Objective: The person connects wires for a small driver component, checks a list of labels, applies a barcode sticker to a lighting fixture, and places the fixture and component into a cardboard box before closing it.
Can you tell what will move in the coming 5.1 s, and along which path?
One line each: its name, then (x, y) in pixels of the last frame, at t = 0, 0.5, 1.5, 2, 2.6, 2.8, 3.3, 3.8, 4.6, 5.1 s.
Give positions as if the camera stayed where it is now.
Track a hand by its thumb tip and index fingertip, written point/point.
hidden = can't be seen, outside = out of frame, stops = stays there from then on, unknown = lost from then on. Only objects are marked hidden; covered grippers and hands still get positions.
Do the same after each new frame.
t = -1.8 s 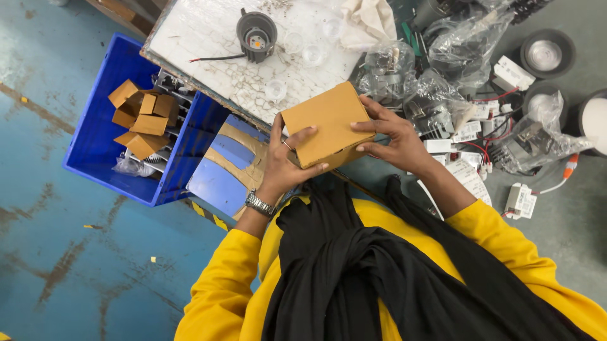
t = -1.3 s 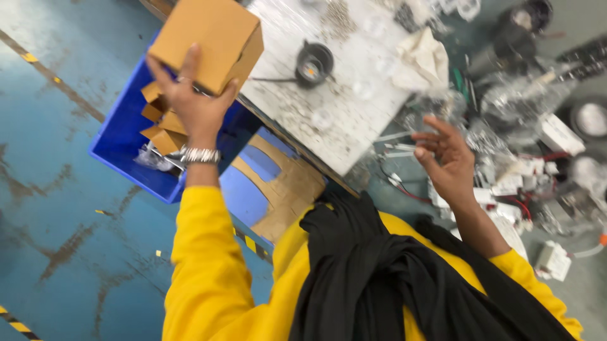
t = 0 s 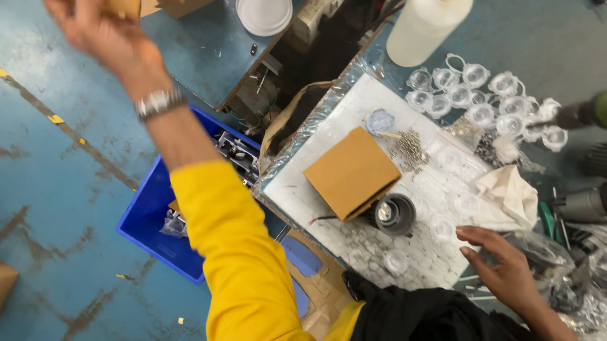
brown cardboard box with flaps: hidden (426, 260) (504, 317) stops
right hand: (464, 253)/(461, 234) (507, 305)/(512, 290) outside outside outside outside outside outside/(579, 339) outside outside

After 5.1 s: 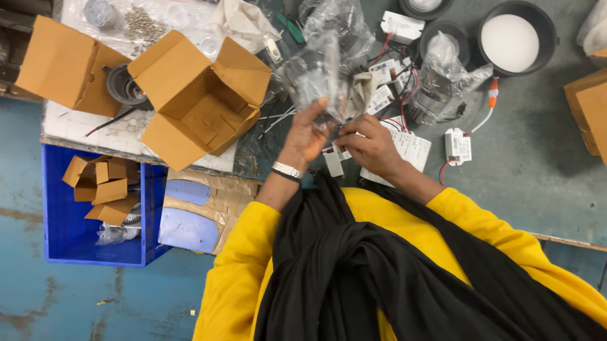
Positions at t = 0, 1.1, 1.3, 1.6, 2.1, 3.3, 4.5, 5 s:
light fixture in clear plastic bag: (315, 81) (319, 69) (327, 73) (326, 84) (314, 79) (321, 94) stops
white sheet of printed labels: (403, 154) (403, 154) (403, 154) (403, 154) (403, 154) (397, 146) (425, 169) (413, 165)
small white driver with wires: (333, 161) (333, 161) (340, 153) (337, 149) (344, 175) stops
left hand: (324, 103)/(328, 97) (322, 80)/(316, 86) (311, 76)/(315, 83) (295, 116)/(299, 107) (299, 121)/(311, 103) (350, 157)/(351, 148) (396, 153)/(395, 159) (392, 153)/(399, 108)
right hand: (345, 145)/(339, 142) (385, 144)/(379, 138) (337, 153)/(330, 146) (331, 139)/(330, 118) (316, 112)/(308, 88) (427, 139)/(431, 133) (450, 162)/(467, 136) (390, 164)/(404, 154)

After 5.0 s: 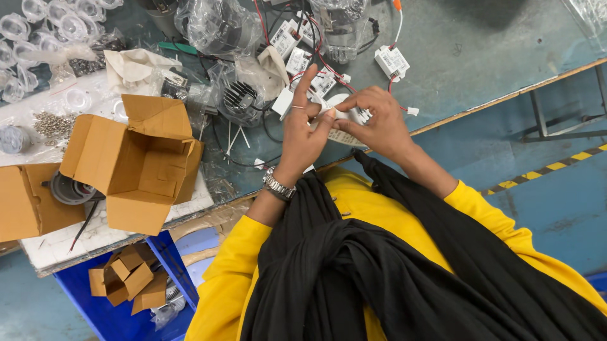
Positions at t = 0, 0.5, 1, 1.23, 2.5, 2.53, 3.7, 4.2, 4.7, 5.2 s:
light fixture in clear plastic bag: (237, 94) (237, 94) (237, 94) (237, 94) (227, 105) (227, 106) (244, 99) (236, 101) (240, 100) (241, 100)
white sheet of printed labels: (345, 118) (343, 109) (378, 98) (366, 87) (390, 57) stops
small white barcode sticker: hidden hidden (429, 70) (451, 2) (284, 104) (280, 106) (291, 127) (274, 130) stops
left hand: (330, 113)/(311, 68) (328, 102)/(329, 78) (361, 87)/(372, 83) (356, 67)/(369, 58) (258, 133)/(249, 121) (257, 135)/(249, 124) (284, 134)/(282, 128) (246, 142)/(266, 128) (270, 138)/(271, 134) (269, 137)/(272, 136)
right hand: (335, 124)/(342, 108) (344, 120)/(346, 114) (382, 114)/(430, 79) (388, 80)/(448, 24) (293, 100)/(293, 100) (290, 102)/(290, 103) (298, 121)/(297, 123) (281, 121)/(283, 120) stops

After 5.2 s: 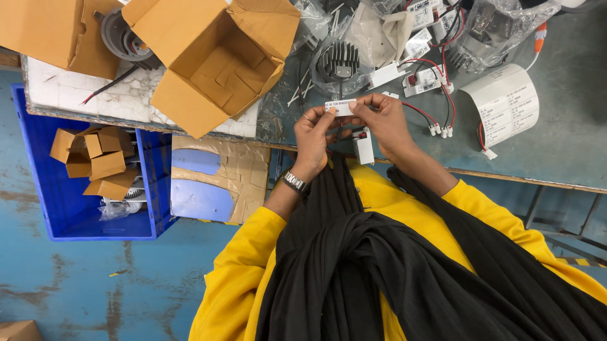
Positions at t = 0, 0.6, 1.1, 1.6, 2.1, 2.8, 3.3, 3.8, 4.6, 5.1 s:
light fixture in clear plastic bag: (339, 63) (339, 65) (335, 63) (334, 65) (335, 66) (334, 66) (334, 69) (335, 67) (329, 78) (342, 79)
left hand: (331, 111)/(334, 112) (336, 111)/(333, 106) (338, 112)/(342, 102) (343, 114)/(348, 105) (345, 114)/(350, 105) (345, 113)/(350, 111) (341, 111)/(346, 115) (344, 109)/(342, 112) (350, 126)/(340, 129) (336, 105)/(315, 81)
right hand: (354, 104)/(354, 107) (354, 106)/(352, 110) (353, 106)/(351, 107) (353, 109)/(352, 109) (353, 109)/(353, 108) (353, 108)/(357, 105) (350, 112)/(347, 110) (349, 107)/(345, 107) (318, 100)/(333, 36) (360, 80)/(354, 70)

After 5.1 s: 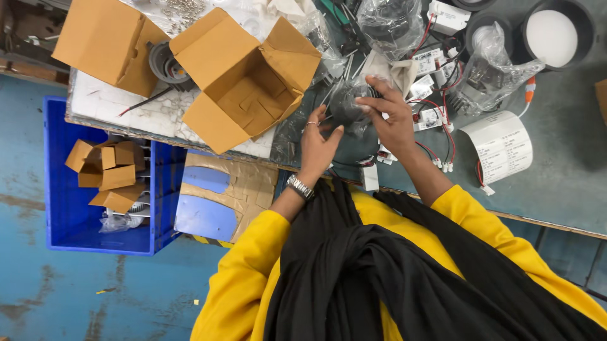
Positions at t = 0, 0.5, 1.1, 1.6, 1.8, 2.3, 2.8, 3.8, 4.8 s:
brown cardboard box with flaps: (249, 83) (249, 83) (235, 70) (245, 55) (245, 62) (252, 67) (247, 59) (231, 42) (242, 46)
light fixture in clear plastic bag: (349, 104) (343, 90) (243, 70) (250, 68) (254, 74) (266, 76) (275, 74) (264, 72) (258, 72)
small white driver with wires: (386, 153) (386, 153) hidden hidden hidden (358, 125) (364, 77) (247, 65) (236, 60)
left hand: (342, 128)/(323, 105) (367, 113)/(316, 72) (231, 108)/(198, 98) (239, 103)/(204, 90) (240, 107)/(207, 92) (238, 107)/(210, 91) (272, 93)/(266, 65) (277, 89)/(264, 75) (254, 95)/(237, 78)
right hand: (365, 106)/(361, 98) (381, 87)/(371, 67) (249, 77)/(249, 38) (242, 91)/(260, 50) (249, 85)/(261, 42) (378, 138)/(359, 116) (367, 93)/(380, 44) (255, 51)/(248, 45) (279, 49)/(281, 49)

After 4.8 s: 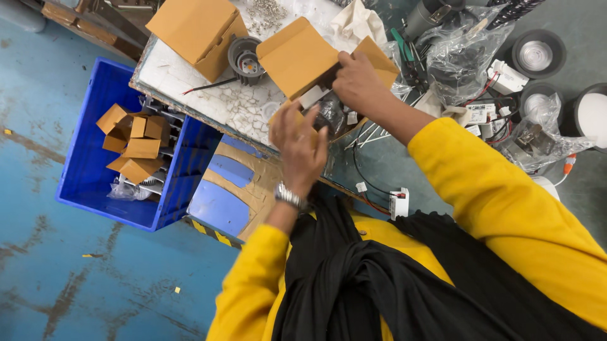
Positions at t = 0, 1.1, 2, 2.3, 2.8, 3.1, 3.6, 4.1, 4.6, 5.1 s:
brown cardboard box with flaps: (321, 85) (317, 82) (330, 98) (332, 98) (329, 96) (326, 97) stops
left hand: (319, 131)/(308, 113) (323, 104)/(283, 81) (323, 139)/(316, 108) (324, 137)/(322, 110) (325, 140)/(326, 112) (323, 139)/(326, 110) (335, 135)/(350, 107) (335, 136)/(341, 105) (332, 142)/(346, 113) (337, 142)/(339, 108)
right hand: (344, 89)/(345, 89) (357, 118)/(368, 85) (359, 126)/(359, 102) (359, 123)/(358, 105) (360, 124)/(357, 104) (359, 123)/(355, 106) (362, 130)/(355, 115) (361, 139)/(348, 131) (366, 136)/(366, 125) (364, 131)/(361, 108)

